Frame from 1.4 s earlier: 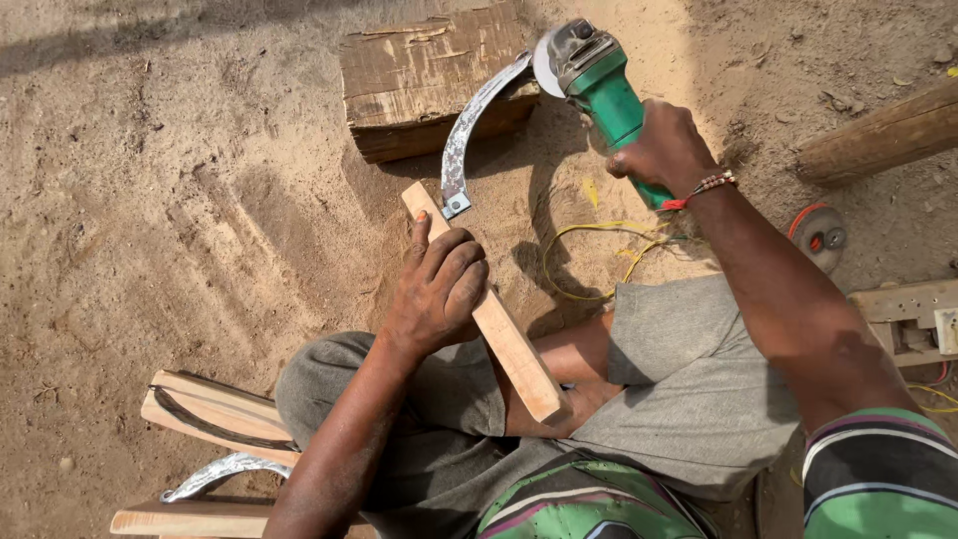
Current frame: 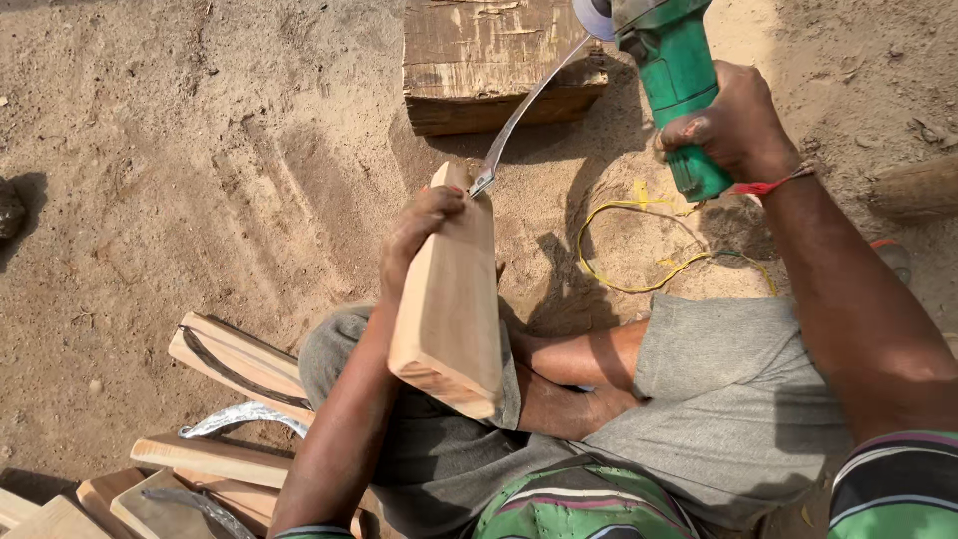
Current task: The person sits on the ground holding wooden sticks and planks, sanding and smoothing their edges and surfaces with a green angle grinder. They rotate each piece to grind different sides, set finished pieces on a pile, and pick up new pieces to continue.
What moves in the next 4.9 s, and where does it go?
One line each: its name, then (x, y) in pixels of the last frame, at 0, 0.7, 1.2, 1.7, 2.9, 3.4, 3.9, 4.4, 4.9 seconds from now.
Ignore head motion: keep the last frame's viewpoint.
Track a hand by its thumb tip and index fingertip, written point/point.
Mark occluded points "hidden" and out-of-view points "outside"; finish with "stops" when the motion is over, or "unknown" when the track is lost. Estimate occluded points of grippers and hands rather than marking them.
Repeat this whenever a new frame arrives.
green angle grinder: (671, 72) (696, 74) (803, 51) (792, 82) (792, 111) (739, 146) (668, 194) (548, 184) (457, 235)
wooden plank with curved blade: (449, 292) (536, 276) outside outside (529, 48) (406, 230) (268, 436) stops
yellow power cord: (629, 262) (629, 262) (629, 262) (629, 262) (629, 262) (629, 262) (629, 262) (629, 262) (902, 439)
left hand: (483, 245)/(454, 216) (537, 259)/(526, 233) outside outside (567, 54)/outside unknown
right hand: (661, 139)/(675, 110) (685, 140)/(701, 123) (754, 117)/(758, 100) (775, 111)/(768, 107) (786, 90)/(766, 97) unknown

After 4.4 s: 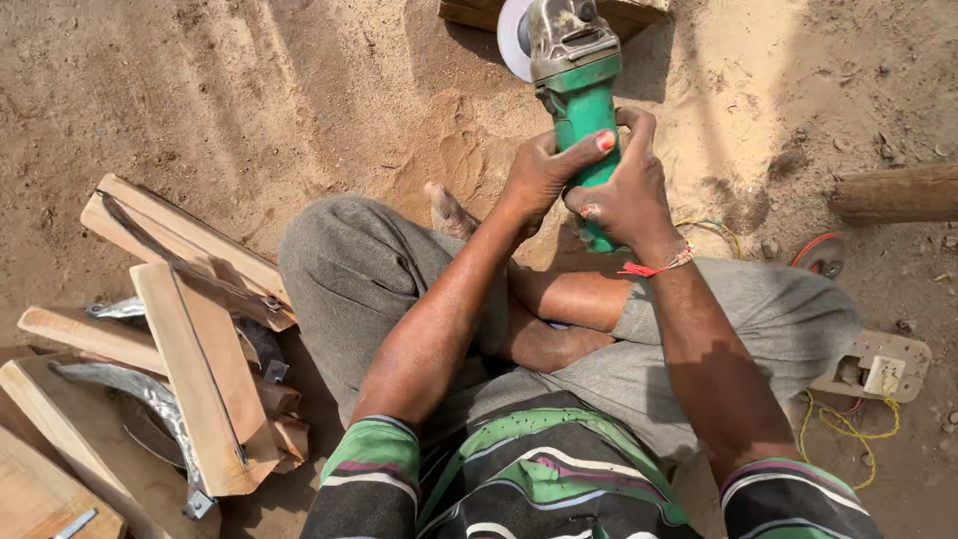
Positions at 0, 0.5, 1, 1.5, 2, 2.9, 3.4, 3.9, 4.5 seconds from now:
green angle grinder: (579, 108) (471, 142) (449, 112) (465, 87) (487, 86) outside outside outside outside
yellow power cord: (846, 427) (824, 413) (845, 420) (607, 220) stops
left hand: (602, 139)/(602, 146) (450, 108)/(476, 113) (439, 104)/(461, 111) (480, 109)/(498, 113) (509, 129)/(523, 107) (525, 100)/(526, 91) (329, 239)/(275, 215) (418, 387)/(386, 357) (547, 504)/(526, 405)
right hand: (570, 187)/(617, 105) (934, 430)/(952, 424) outside/(957, 407) (774, 239)/(827, 186) (502, 214)/(517, 182) (595, 83)/(636, 57) (584, 94)/(629, 58) (576, 69)/(626, 23) (546, 73)/(600, 30)

